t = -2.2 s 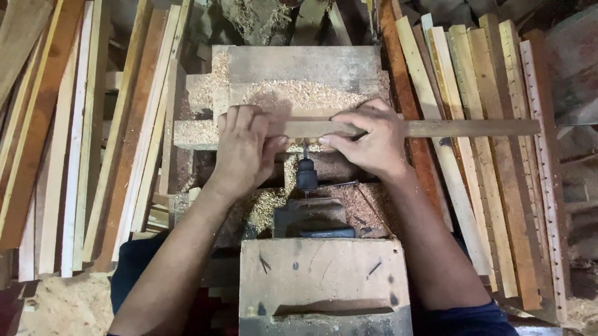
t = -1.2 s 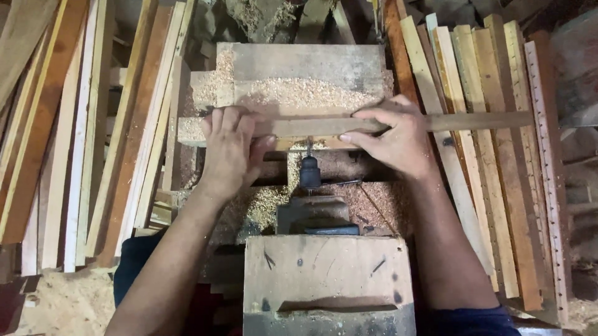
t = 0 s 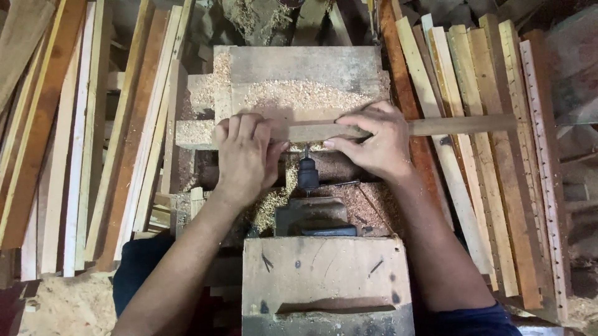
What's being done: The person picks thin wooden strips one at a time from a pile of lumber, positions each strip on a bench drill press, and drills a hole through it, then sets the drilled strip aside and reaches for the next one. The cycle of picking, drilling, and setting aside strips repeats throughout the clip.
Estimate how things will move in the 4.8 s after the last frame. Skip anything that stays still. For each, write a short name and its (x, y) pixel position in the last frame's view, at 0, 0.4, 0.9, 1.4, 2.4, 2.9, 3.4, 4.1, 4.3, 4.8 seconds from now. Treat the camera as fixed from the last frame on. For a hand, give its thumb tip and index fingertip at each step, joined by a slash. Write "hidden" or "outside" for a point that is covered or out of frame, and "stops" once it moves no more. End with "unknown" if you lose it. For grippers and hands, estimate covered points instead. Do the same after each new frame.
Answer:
grey-brown wooden strip: (361, 130) (348, 125) (346, 128) (335, 127) (320, 128) (321, 130) (306, 128) (289, 128) stops
left hand: (285, 145)/(272, 128) (267, 141)/(255, 125) (267, 143)/(259, 128) (285, 140)/(279, 122) (268, 142)/(260, 125) (268, 143)/(263, 126) (282, 140)/(273, 121) (264, 143)/(254, 126) (264, 144)/(256, 126) (268, 143)/(260, 132)
right hand: (328, 141)/(338, 125) (343, 139)/(353, 120) (340, 141)/(352, 124) (326, 140)/(337, 122) (344, 137)/(353, 119) (340, 141)/(353, 123) (330, 139)/(339, 121) (342, 136)/(352, 118) stops

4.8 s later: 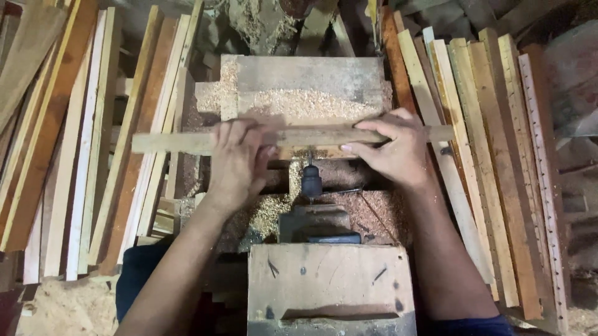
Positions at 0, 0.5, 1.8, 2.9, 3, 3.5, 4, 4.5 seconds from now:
grey-brown wooden strip: (293, 137) (280, 135) (259, 136) (245, 140) (244, 142) (233, 137) (230, 144) (219, 138)
left hand: (272, 150)/(265, 139) (286, 149)/(279, 129) (278, 146)/(271, 130) (285, 147)/(281, 131) (286, 149)/(282, 133) (285, 148)/(283, 128) (284, 150)/(281, 135) (286, 146)/(282, 127)
right hand: (344, 147)/(356, 129) (333, 144)/(343, 128) (340, 145)/(349, 128) (340, 146)/(350, 130) (339, 148)/(350, 132) (338, 147)/(345, 129) (333, 149)/(341, 133) (339, 144)/(345, 127)

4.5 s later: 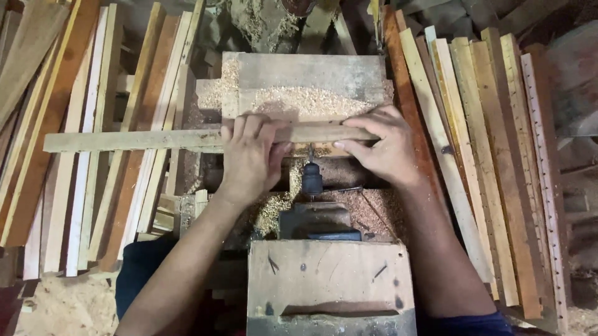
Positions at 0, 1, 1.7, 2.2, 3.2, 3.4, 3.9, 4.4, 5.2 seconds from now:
grey-brown wooden strip: (221, 137) (207, 139) (194, 139) (190, 140) (181, 142) (180, 140) (168, 141) (167, 142) (165, 146)
left hand: (287, 146)/(283, 126) (286, 148)/(282, 130) (275, 145)/(271, 126) (288, 148)/(285, 130) (288, 148)/(287, 130) (288, 147)/(285, 128) (275, 144)/(272, 126) (287, 147)/(283, 132) (290, 149)/(286, 134)
right hand: (340, 144)/(346, 127) (331, 146)/(337, 130) (329, 142)/(333, 123) (328, 146)/(331, 129) (327, 145)/(327, 129) (325, 145)/(327, 128) (330, 141)/(327, 123) (323, 145)/(321, 128) (324, 148)/(322, 132)

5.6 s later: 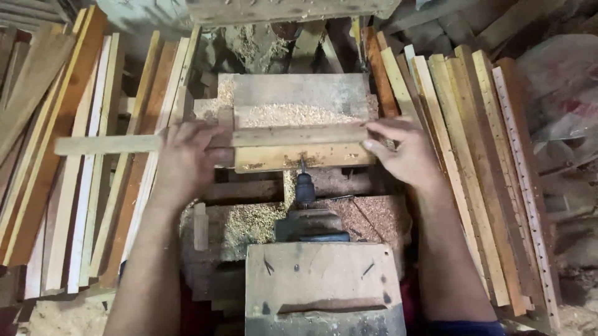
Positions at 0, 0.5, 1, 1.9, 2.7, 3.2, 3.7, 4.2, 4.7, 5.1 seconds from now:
grey-brown wooden strip: (224, 139) (324, 161) (528, 181) (448, 182) stops
yellow wooden strip: (127, 154) (127, 154) (127, 154) (127, 154) (127, 154) (127, 154) (104, 169) (224, 158) (344, 145) (397, 153)
left hand: (229, 154)/(226, 131) (304, 167)/(314, 153) (458, 165)/(455, 166) (386, 145)/(387, 132) (160, 233)/(130, 221) (139, 220)/(113, 222) (106, 239)/(88, 237) (121, 255)/(114, 251) (234, 164)/(234, 145) (280, 167)/(288, 150)
right hand: (365, 145)/(367, 126) (392, 213)/(395, 196) (488, 259)/(503, 247) (435, 225)/(458, 207) (206, 196)/(192, 174) (169, 217)/(156, 191) (153, 198)/(143, 177) (185, 210)/(152, 184) (352, 157)/(345, 138) (331, 167)/(331, 147)

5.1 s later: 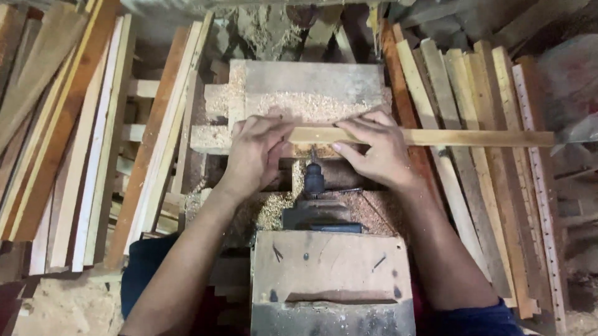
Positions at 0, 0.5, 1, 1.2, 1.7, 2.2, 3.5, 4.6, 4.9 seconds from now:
yellow wooden strip: (404, 137) (422, 135) (420, 136) (420, 137) (414, 142) (413, 145) (395, 141) (377, 139) (374, 141)
left hand: (284, 146)/(293, 129) (300, 145)/(307, 131) (299, 146)/(305, 135) (299, 146)/(306, 135) (300, 151)/(297, 137) (300, 153)/(300, 139) (295, 149)/(294, 140) (275, 151)/(273, 142) (276, 154)/(276, 142)
right hand: (335, 148)/(337, 127) (341, 146)/(345, 128) (342, 144)/(348, 128) (341, 146)/(346, 131) (333, 149)/(336, 134) (332, 150)/(336, 136) (338, 148)/(343, 134) (344, 150)/(352, 134) (342, 152)/(351, 136)

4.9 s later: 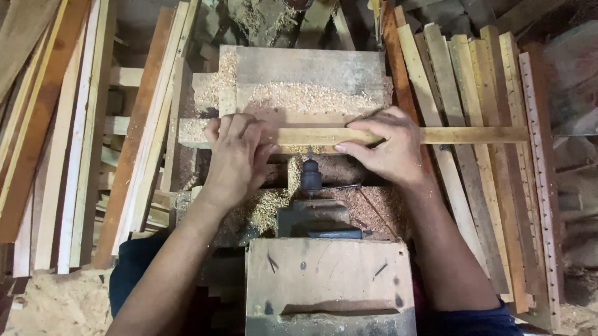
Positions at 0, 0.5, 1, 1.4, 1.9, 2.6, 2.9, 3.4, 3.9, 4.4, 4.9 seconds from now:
yellow wooden strip: (374, 135) (372, 133) (371, 136) (353, 131) (354, 137) (342, 135) (335, 127) (327, 130) (317, 133) (315, 135) (299, 131)
left hand: (270, 148)/(269, 136) (295, 143)/(284, 124) (294, 144)/(282, 130) (269, 147)/(263, 130) (279, 150)/(270, 133) (292, 142)/(284, 128) (283, 139)/(275, 125) (274, 145)/(266, 125) (296, 144)/(289, 134) (295, 145)/(287, 135) (286, 144)/(280, 136)

